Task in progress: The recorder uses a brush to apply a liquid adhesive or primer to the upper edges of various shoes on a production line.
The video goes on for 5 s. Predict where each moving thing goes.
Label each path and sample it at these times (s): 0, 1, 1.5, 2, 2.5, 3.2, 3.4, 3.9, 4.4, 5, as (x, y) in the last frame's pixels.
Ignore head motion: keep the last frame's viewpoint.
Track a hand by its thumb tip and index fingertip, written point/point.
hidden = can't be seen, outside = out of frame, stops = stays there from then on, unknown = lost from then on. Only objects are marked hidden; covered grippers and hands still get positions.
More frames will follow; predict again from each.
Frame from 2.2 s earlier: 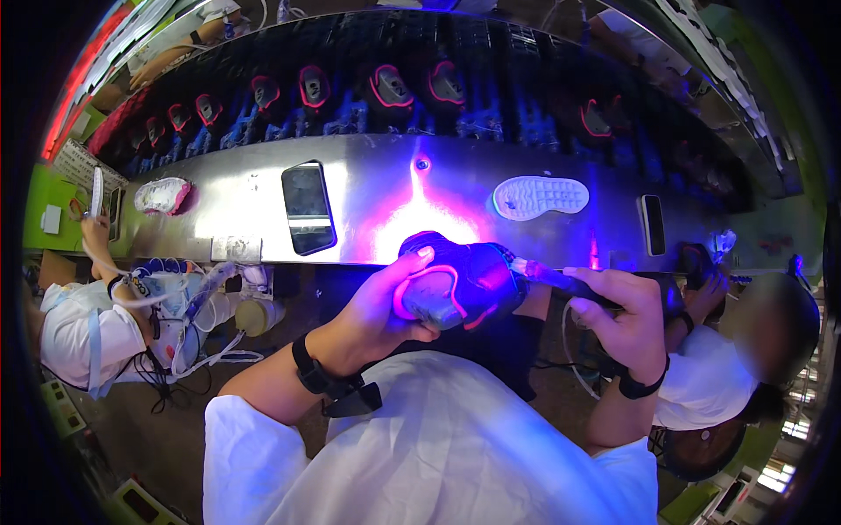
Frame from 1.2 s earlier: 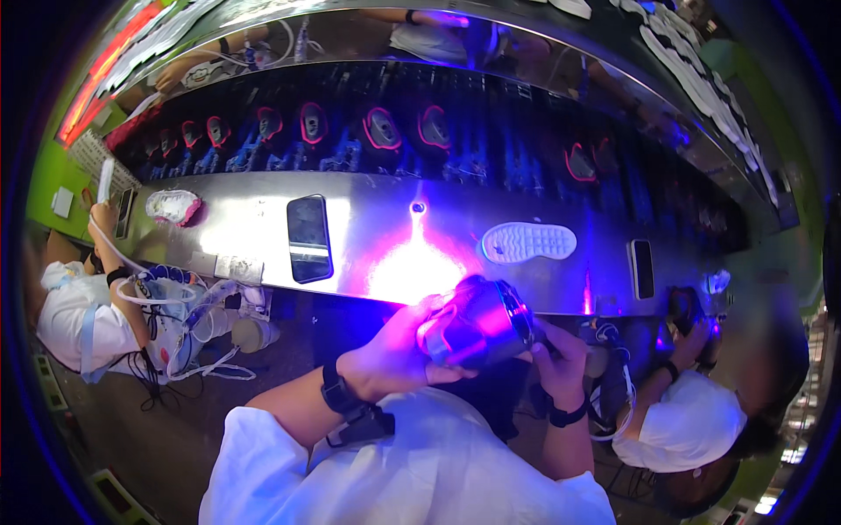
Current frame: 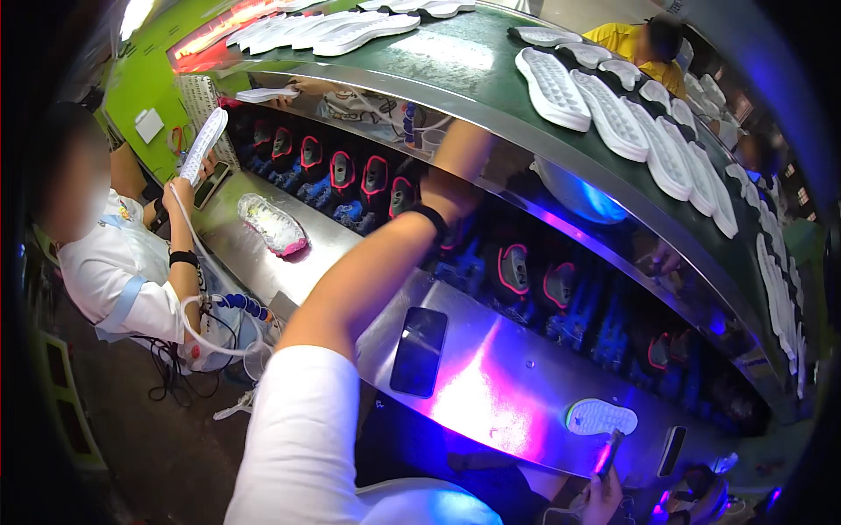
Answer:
adhesive brush with dark handle: (607, 455) (549, 457) (544, 468) (544, 485) (552, 512) (606, 506) (620, 485) (621, 477) (621, 494) (598, 505)
black shoe with pink trim: (451, 230) (510, 461) (507, 463) (513, 465) (539, 482) (590, 467) (594, 448) (574, 464) (581, 507) (582, 507)
left hand: (472, 172)/(476, 159) (492, 507)/(516, 477) (479, 497)/(504, 483) (489, 507)/(521, 486) (528, 511)/(562, 483) (592, 493)/(616, 443) (600, 477)/(620, 421) (537, 487)/(585, 433) outside/(592, 492) (587, 516)/(587, 490)
right hand: (598, 478)/(603, 469) (546, 471)/(555, 457) (540, 481)/(546, 467) (539, 500)/(545, 485) outside/(550, 508) (596, 519)/(608, 505) (611, 498)/(624, 483) (612, 491)/(618, 472) (617, 509)/(623, 490) (592, 518)/(595, 504)

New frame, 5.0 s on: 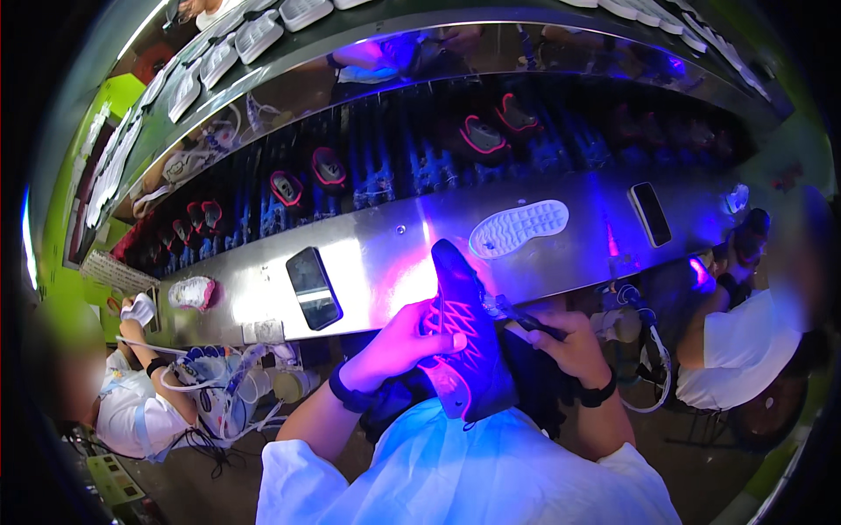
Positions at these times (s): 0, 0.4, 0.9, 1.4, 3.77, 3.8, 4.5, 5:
adhesive brush with dark handle: (526, 320) (535, 353) (562, 344) (570, 309) (571, 255) (573, 256) (574, 278) (567, 280)
black shoe with pink trim: (465, 333) (440, 326) (442, 315) (463, 321) (235, 191) stops
black shoe with pink trim: (285, 189) (285, 189) (285, 189) (285, 189) (272, 176) (275, 173) (263, 174) (263, 174)
black shoe with pink trim: (327, 167) (327, 167) (327, 167) (327, 167) (327, 167) (327, 167) (306, 172) (457, 260)
left hand: (465, 340)/(468, 312) (448, 324)/(449, 296) (444, 302)/(445, 285) (434, 290)/(465, 306) (290, 174)/(278, 168) (290, 172)/(279, 167) (299, 160)/(302, 160) (470, 292)/(437, 230)
right hand: (528, 338)/(522, 320) (549, 369)/(542, 353) (570, 363)/(566, 340) (587, 326)/(583, 300) (577, 282)/(579, 263) (578, 285)/(581, 266) (576, 298)/(579, 279) (571, 298)/(569, 280)

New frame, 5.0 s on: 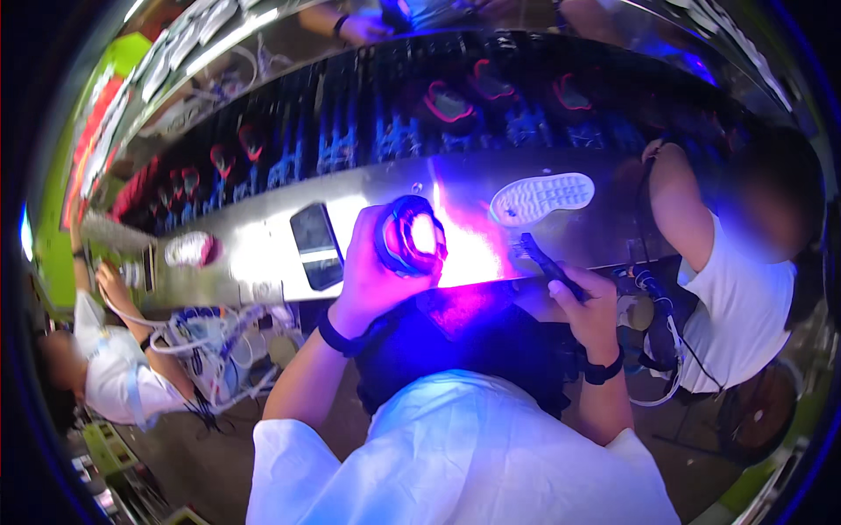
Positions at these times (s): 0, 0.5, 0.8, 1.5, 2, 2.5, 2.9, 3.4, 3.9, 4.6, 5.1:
adhesive brush with dark handle: (549, 266) (504, 262) (503, 280) (502, 286) (514, 322) (542, 340) (569, 328) (585, 261) (576, 248) (571, 276) (574, 298)
black shoe with pink trim: (410, 238) (433, 307) (435, 308) (436, 307) (436, 302) (458, 300) (485, 277) (485, 234) (489, 261) (512, 297) (511, 296)
left hand: (435, 273)/(401, 203) (447, 359)/(440, 324) (434, 358)/(439, 326) (432, 358)/(441, 326) (447, 350)/(454, 315) (492, 340)/(484, 284) (527, 306)/(499, 237) (520, 258)/(489, 184) (471, 311)/(471, 227) (519, 331)/(519, 271) (515, 311)/(512, 265)
right hand: (551, 287)/(552, 267) (512, 280)/(511, 265) (505, 294)/(504, 282) (505, 304)/(504, 288) (522, 344)/(520, 329) (542, 358)/(537, 342) (563, 350)/(568, 330) (578, 281)/(582, 256) (578, 269)/(575, 250) (576, 300)/(573, 278) (578, 316)/(574, 296)

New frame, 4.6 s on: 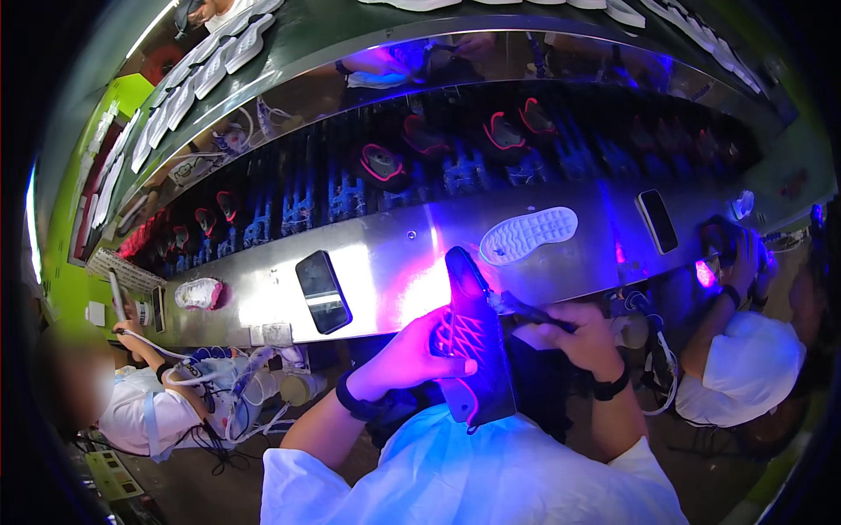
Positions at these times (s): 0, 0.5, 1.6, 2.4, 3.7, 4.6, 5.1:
adhesive brush with dark handle: (532, 312) (536, 333) (564, 324) (537, 321) (583, 269) (577, 287) (575, 288)
black shoe with pink trim: (473, 339) (465, 338) (457, 332) (438, 338) (264, 186) stops
black shoe with pink trim: (423, 135) (423, 135) (423, 135) (423, 135) (423, 135) (408, 146) (495, 226)
left hand: (477, 371)/(478, 314) (470, 354)/(470, 310) (438, 306)/(467, 323) (426, 324)/(476, 343) (353, 135)/(343, 135) (381, 126)/(373, 124) (431, 224)/(420, 212)
right hand: (538, 334)/(535, 313) (540, 350)/(537, 331) (573, 344)/(567, 319) (535, 338)/(528, 310) (584, 297)/(586, 279) (574, 306)/(580, 283) (575, 305)/(575, 289)

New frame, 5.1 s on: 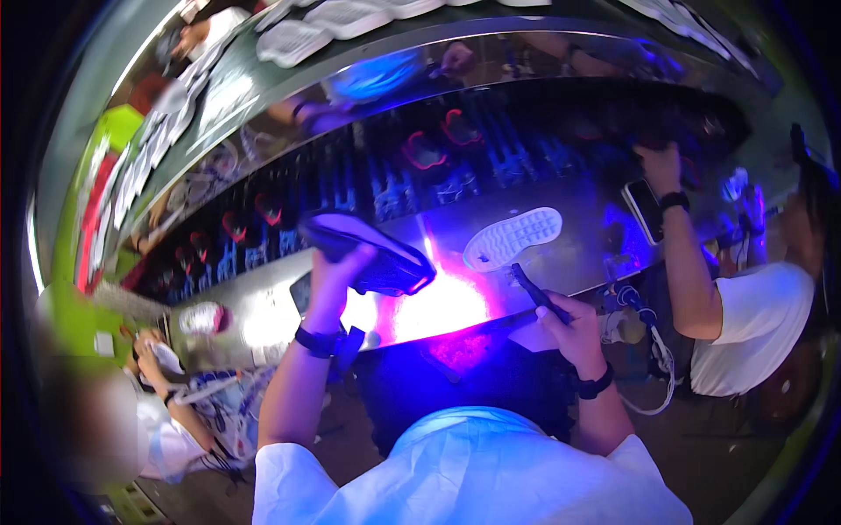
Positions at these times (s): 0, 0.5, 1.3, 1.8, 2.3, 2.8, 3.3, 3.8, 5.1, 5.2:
adhesive brush with dark handle: (539, 294) (490, 309) (505, 361) (510, 355) (530, 365) (560, 347) (558, 284) (551, 277) (559, 337) (563, 342)
black shoe with pink trim: (368, 256) (419, 348) (426, 346) (426, 342) (444, 339) (470, 312) (464, 272) (465, 293) (473, 321) (471, 320)
left hand: (369, 248)/(363, 236) (458, 393)/(429, 354) (438, 389)/(433, 360) (448, 385)/(444, 342) (471, 367)/(464, 319) (513, 329)/(482, 273) (500, 297)/(466, 231) (457, 337)/(454, 257) (472, 328)/(469, 303) (469, 327)/(465, 298)
right hand: (539, 313)/(539, 295) (498, 323)/(498, 306) (508, 372)/(504, 356) (514, 372)/(509, 357) (530, 379)/(521, 363) (558, 366)/(560, 345) (558, 304)/(560, 281) (553, 298)/(547, 278) (568, 350)/(560, 337) (574, 356)/(565, 341)

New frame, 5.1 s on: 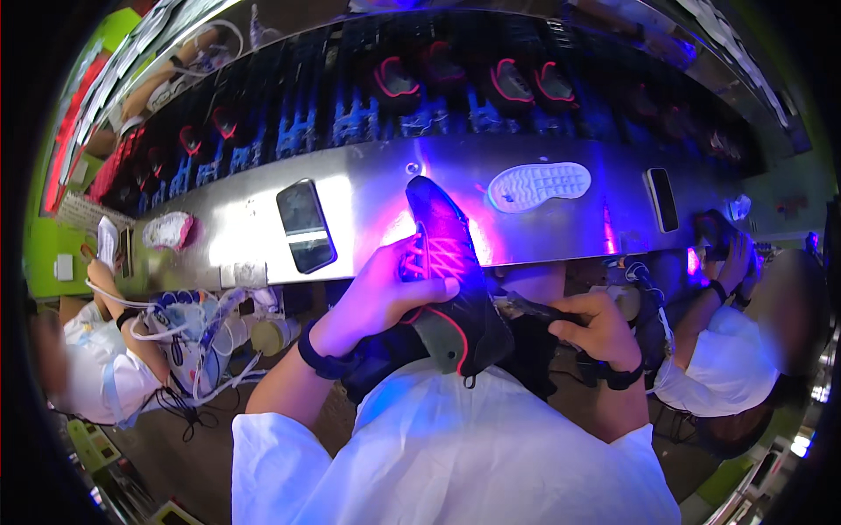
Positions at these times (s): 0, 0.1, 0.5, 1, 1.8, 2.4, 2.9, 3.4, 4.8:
adhesive brush with dark handle: (541, 310) (545, 316) (553, 314) (579, 307) (559, 257) (555, 240) (602, 233) (597, 231) (578, 241)
black shoe with pink trim: (453, 278) (449, 277) (460, 278) (470, 280) (461, 275) (493, 294) (319, 120) (270, 100) (270, 100)
black shoe with pink trim: (396, 79) (396, 79) (396, 79) (396, 79) (396, 79) (396, 79) (396, 79) (393, 83) (365, 78)
black shoe with pink trim: (442, 62) (442, 62) (442, 62) (442, 62) (442, 62) (442, 62) (442, 62) (442, 62) (498, 232)
left hand: (453, 288)/(450, 255) (449, 285)/(446, 248) (458, 281)/(453, 250) (453, 256)/(461, 255) (424, 264)/(485, 295) (465, 264)/(496, 253) (328, 92)/(297, 84) (389, 46)/(379, 36) (509, 258)/(480, 194)
right hand: (550, 327)/(542, 309) (554, 334)/(546, 315) (557, 331)/(549, 311) (576, 326)/(578, 302) (575, 282)/(568, 248) (552, 269)/(556, 242) (600, 266)/(600, 243) (594, 260)/(599, 240) (582, 258)/(584, 239)

